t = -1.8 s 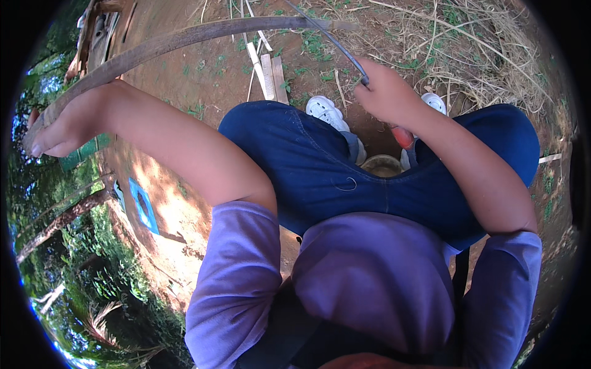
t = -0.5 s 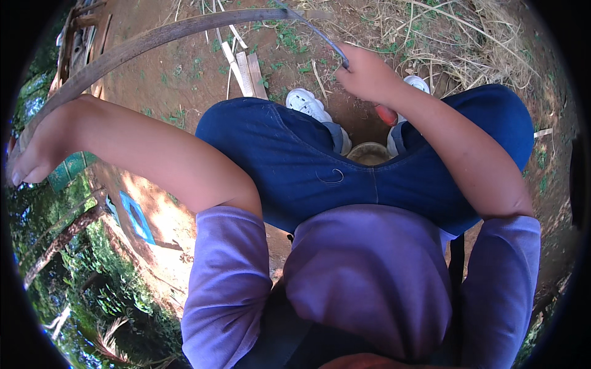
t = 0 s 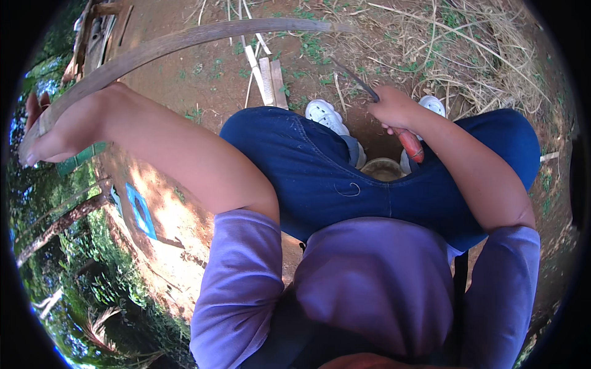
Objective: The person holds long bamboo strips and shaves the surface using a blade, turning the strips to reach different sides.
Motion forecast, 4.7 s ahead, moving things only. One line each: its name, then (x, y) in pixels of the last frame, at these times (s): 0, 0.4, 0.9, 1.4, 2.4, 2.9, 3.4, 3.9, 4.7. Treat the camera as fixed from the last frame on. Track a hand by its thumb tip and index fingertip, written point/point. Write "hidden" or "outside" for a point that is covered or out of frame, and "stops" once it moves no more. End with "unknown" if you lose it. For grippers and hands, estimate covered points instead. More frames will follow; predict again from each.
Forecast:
long bamboo strip: (171, 42) (192, 18) outside (306, 69) (309, 70) (316, 71) (318, 76) (322, 69) (321, 54)
machete with orange handle: (369, 90) (378, 66) (402, 48) (392, 47) (292, 165) (292, 109) (288, 139) (286, 150) (277, 160)
left hand: (32, 171)/(36, 111) (21, 171)/(33, 143) (118, 170)/(193, 118) (282, 280)/(334, 221) (283, 271)/(283, 206) (337, 219)/(266, 181) (299, 179)/(292, 193) (307, 174)/(297, 188) (294, 162)/(285, 167)
right hand: (372, 106)/(376, 109) (374, 83)/(377, 86) (395, 62)/(395, 66) (391, 93)/(395, 102) (371, 187)/(378, 175) (359, 172)/(366, 167) (371, 176)/(379, 171) (373, 179)/(378, 170) (379, 178)/(382, 164)

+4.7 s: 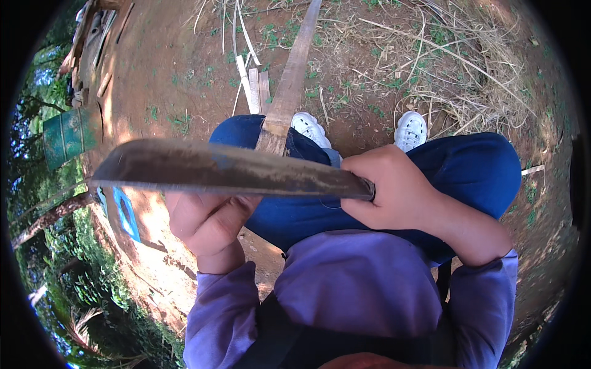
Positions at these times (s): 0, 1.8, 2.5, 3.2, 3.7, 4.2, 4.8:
long bamboo strip: (292, 78) (265, 74) (249, 124) (243, 118) (201, 131) (210, 114) (207, 105)
machete with orange handle: (254, 173) (286, 95) (300, 113) (322, 82) (246, 116) (299, 74) (285, 67)
left hand: (265, 175)/(255, 180) (250, 155)/(235, 154) (252, 240)/(233, 244) (238, 246)/(219, 244) (185, 219)/(163, 223) (200, 234)/(174, 234) (184, 227)/(158, 223)
right hand: (348, 191)/(352, 178) (339, 137)/(350, 137) (345, 162)/(353, 164) (339, 129)/(352, 135) (301, 140)/(310, 137) (322, 110)/(333, 115) (313, 96)/(323, 99)

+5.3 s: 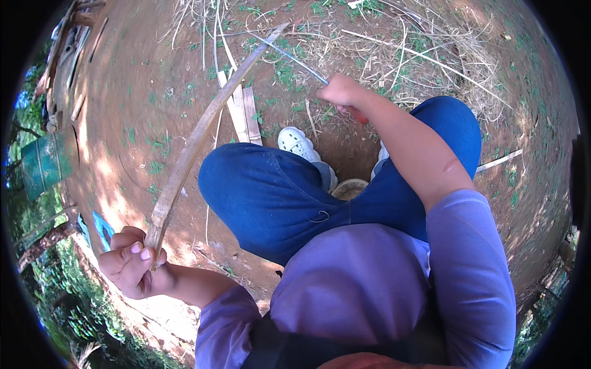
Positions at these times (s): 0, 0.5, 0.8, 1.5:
long bamboo strip: (205, 120) (158, 102) (152, 85) (150, 75)
machete with orange handle: (309, 70) (291, 57) (288, 49) (258, 50)
left hand: (159, 244)/(140, 246) (89, 218)/(78, 207) (62, 202)/(59, 190) (45, 201)/(48, 191)
right hand: (318, 96)/(330, 102) (298, 79)/(309, 85) (296, 68)/(305, 76) (268, 69)/(278, 78)

